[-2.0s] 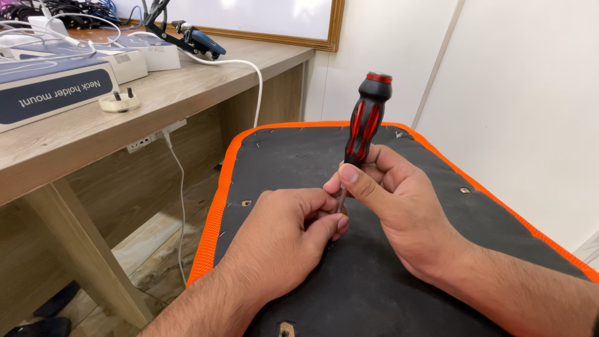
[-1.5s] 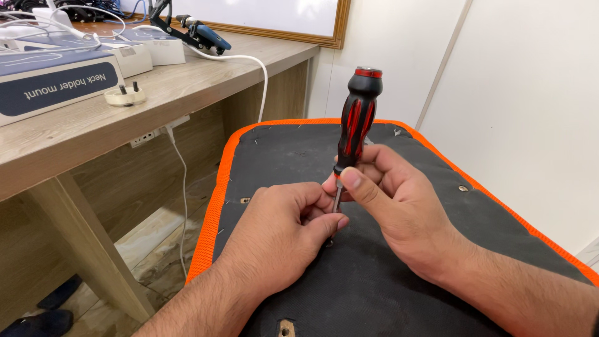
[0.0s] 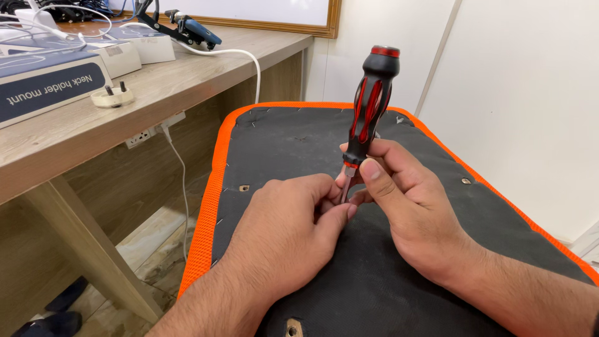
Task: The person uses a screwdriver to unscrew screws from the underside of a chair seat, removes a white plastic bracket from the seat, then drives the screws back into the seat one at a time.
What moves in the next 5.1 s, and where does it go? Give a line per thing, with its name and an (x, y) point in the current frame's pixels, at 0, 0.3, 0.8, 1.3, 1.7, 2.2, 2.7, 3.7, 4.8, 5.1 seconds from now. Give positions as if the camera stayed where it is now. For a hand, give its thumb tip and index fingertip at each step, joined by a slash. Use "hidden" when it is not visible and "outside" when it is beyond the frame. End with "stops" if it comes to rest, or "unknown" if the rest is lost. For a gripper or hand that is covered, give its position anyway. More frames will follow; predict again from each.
red and black screwdriver: (361, 134) (366, 143) (348, 144) (361, 146) (356, 143) (363, 149) (362, 147) (361, 142) (375, 143) (370, 143)
left hand: (349, 211)/(334, 215) (351, 214)/(332, 216) (343, 204)/(339, 208) (340, 213)/(334, 217) (338, 216)/(330, 221) (339, 217)/(332, 221) (330, 231)/(320, 226) (331, 232)/(320, 227) (333, 228)/(327, 221) (332, 228)/(325, 222)
right hand: (371, 165)/(345, 154) (351, 178)/(346, 152) (333, 200)/(332, 186) (334, 199)/(329, 193) (334, 202)/(333, 192) (332, 208)/(334, 195) (335, 207)/(331, 192) (339, 208)/(335, 198) (340, 207)/(341, 196) (337, 210)/(331, 194)

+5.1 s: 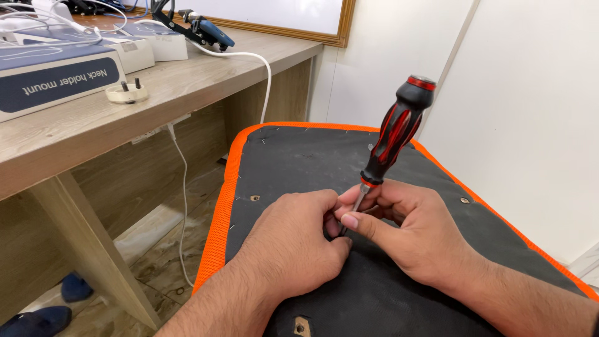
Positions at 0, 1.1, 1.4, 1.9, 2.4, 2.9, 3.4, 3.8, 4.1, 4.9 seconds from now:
left hand: (342, 237)/(335, 231) (346, 236)/(331, 233) (345, 239)/(338, 227) (343, 238)/(336, 230) (347, 240)/(332, 232) (344, 242)/(330, 236) (342, 241)/(333, 230) (350, 240)/(339, 224) (351, 240)/(344, 223) (351, 243)/(336, 222)
right hand: (348, 219)/(341, 203) (351, 215)/(342, 203) (352, 217)/(347, 205) (348, 220)/(351, 211) (349, 221)/(342, 200) (346, 216)/(340, 207) (352, 211)/(340, 196) (350, 216)/(341, 203) (350, 213)/(342, 205) (350, 207)/(340, 209)

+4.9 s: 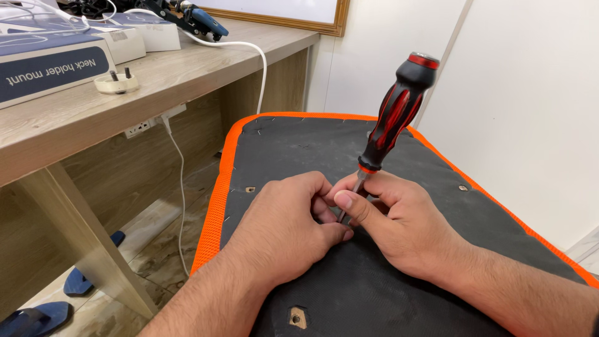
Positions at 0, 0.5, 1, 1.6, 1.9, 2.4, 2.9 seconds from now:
red and black screwdriver: (381, 142) (386, 147) (392, 146) (390, 143) (369, 138) (368, 138) (381, 145)
left hand: (345, 234)/(329, 214) (344, 228)/(337, 215) (339, 229)/(337, 216) (339, 227)/(334, 209) (342, 224)/(334, 206) (341, 226)/(326, 198) (345, 227)/(331, 209)
right hand: (343, 198)/(334, 201) (338, 201)/(325, 200) (340, 199)/(325, 203) (336, 208)/(328, 190) (332, 200)/(316, 176) (335, 209)/(317, 176) (335, 210)/(318, 178)

